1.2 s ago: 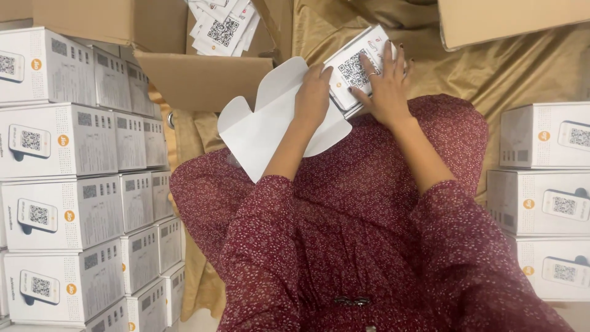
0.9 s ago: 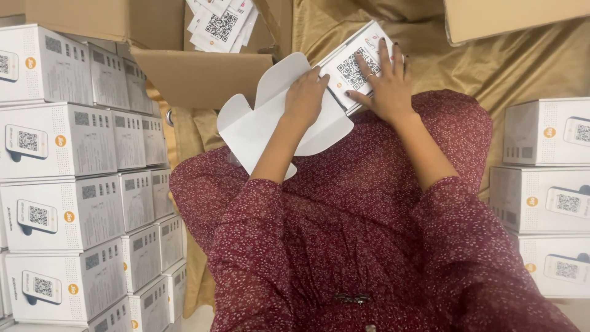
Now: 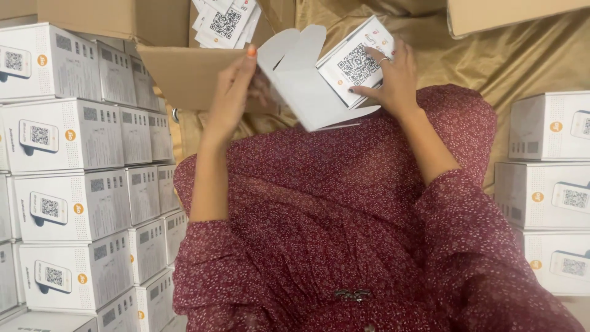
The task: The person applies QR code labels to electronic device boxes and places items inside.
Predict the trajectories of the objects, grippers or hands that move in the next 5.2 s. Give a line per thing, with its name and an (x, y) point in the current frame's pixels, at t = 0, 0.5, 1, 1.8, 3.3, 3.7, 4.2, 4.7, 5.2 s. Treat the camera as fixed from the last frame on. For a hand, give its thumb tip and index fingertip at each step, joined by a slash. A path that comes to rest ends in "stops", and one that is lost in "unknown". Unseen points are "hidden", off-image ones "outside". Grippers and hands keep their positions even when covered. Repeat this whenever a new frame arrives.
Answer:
white Jio device box: (346, 72) (388, 52) (375, 45) (363, 52) (362, 53) (355, 57) (352, 26) stops
left hand: (254, 59)/(273, 68) (349, 43)/(335, 27) (335, 42)/(327, 38) (337, 75)/(328, 55) (340, 31)/(333, 12) (327, 33)/(310, 22) (309, 39)/(311, 22) (320, 18)/outside (323, 16)/outside
right hand: (353, 93)/(368, 49) (442, 65)/(435, 60) (423, 46)/(418, 45) (366, 75)/(379, 65) (385, 34)/(394, 23) (388, 33)/(384, 24) (383, 46)/(385, 24) (381, 6)/outside (380, 6)/outside

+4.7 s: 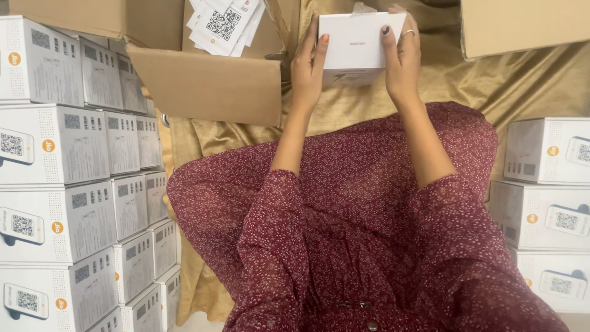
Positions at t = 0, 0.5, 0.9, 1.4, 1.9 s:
white Jio device box: (358, 48) (356, 49) (363, 49) (358, 49) (506, 106)
left hand: (325, 40)/(316, 14) (327, 36)/(319, 16) (363, 53)/(352, 13) (363, 65)/(323, 9) (476, 54)/(460, 53)
right hand: (387, 31)/(392, 10) (386, 30)/(397, 3) (384, 34)/(383, 14) (396, 61)/(397, 51) (500, 149)/(524, 130)

